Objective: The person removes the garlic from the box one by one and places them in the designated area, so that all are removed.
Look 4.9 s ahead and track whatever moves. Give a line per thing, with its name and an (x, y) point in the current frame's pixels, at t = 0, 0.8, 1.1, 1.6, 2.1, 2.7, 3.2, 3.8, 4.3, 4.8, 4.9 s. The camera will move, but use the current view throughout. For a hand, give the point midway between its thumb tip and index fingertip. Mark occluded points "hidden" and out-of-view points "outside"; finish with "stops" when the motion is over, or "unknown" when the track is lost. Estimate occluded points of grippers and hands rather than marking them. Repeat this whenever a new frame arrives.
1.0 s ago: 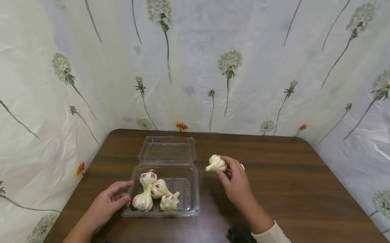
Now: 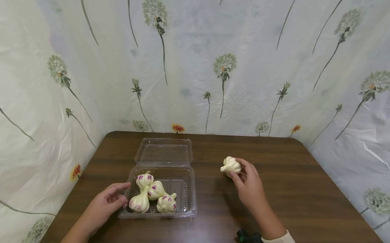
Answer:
white garlic bulb with purple marks: (231, 165) (243, 164) (247, 165) (251, 167) (251, 170) (249, 174) stops
right hand: (239, 163) (252, 162) (256, 162) (260, 164) (259, 167) (257, 172) (258, 171) (260, 169) (264, 165) (248, 167) (243, 169)

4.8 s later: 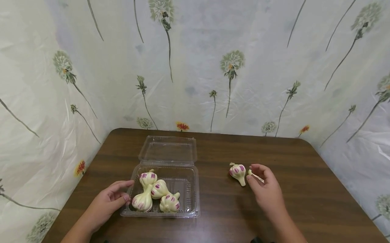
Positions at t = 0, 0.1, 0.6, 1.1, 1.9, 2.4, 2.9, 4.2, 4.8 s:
right hand: (254, 168) (249, 170) (227, 177) (208, 179) (185, 187) (179, 192) (177, 195) (178, 201) (180, 200)

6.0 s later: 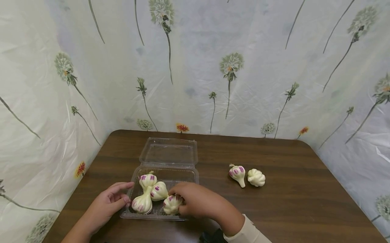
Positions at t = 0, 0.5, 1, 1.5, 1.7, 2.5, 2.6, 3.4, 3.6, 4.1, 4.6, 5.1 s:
white garlic bulb with purple marks: (172, 205) (173, 202) (174, 194) (179, 188) (182, 187) (191, 182) (192, 182) (206, 180) (211, 179) (221, 175) (230, 174) (242, 172)
right hand: (183, 198) (184, 195) (186, 189) (191, 184) (194, 183) (202, 179) (203, 179) (219, 178) (223, 178) (231, 174) (240, 173) (251, 170)

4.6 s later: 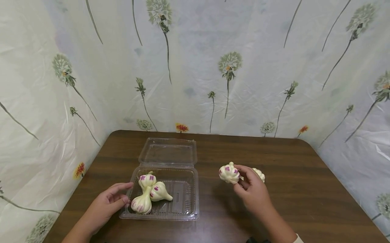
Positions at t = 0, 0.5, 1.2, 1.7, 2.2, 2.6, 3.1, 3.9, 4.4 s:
white garlic bulb with purple marks: (229, 173) (241, 171) (257, 171) (266, 172) (269, 173) (272, 174) (270, 178) stops
right hand: (239, 172) (251, 170) (267, 169) (275, 169) (279, 170) (282, 171) (279, 176) (278, 179) (282, 179)

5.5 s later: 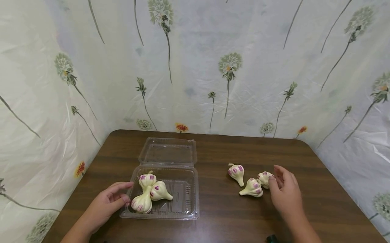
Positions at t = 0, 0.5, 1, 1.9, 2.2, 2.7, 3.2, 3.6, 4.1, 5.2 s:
right hand: (277, 168) (247, 172) (219, 177) (184, 177) (177, 179) (166, 181) (157, 187) (155, 189) (157, 190) (166, 188)

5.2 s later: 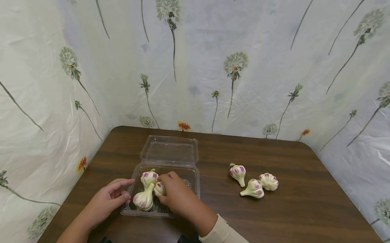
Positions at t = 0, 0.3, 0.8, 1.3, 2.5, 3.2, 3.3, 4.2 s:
white garlic bulb with purple marks: (160, 189) (161, 188) (161, 187) (161, 187) (173, 183) (186, 177) (188, 176) (207, 175)
right hand: (167, 186) (168, 185) (169, 185) (169, 184) (181, 180) (193, 174) (195, 174) (214, 173)

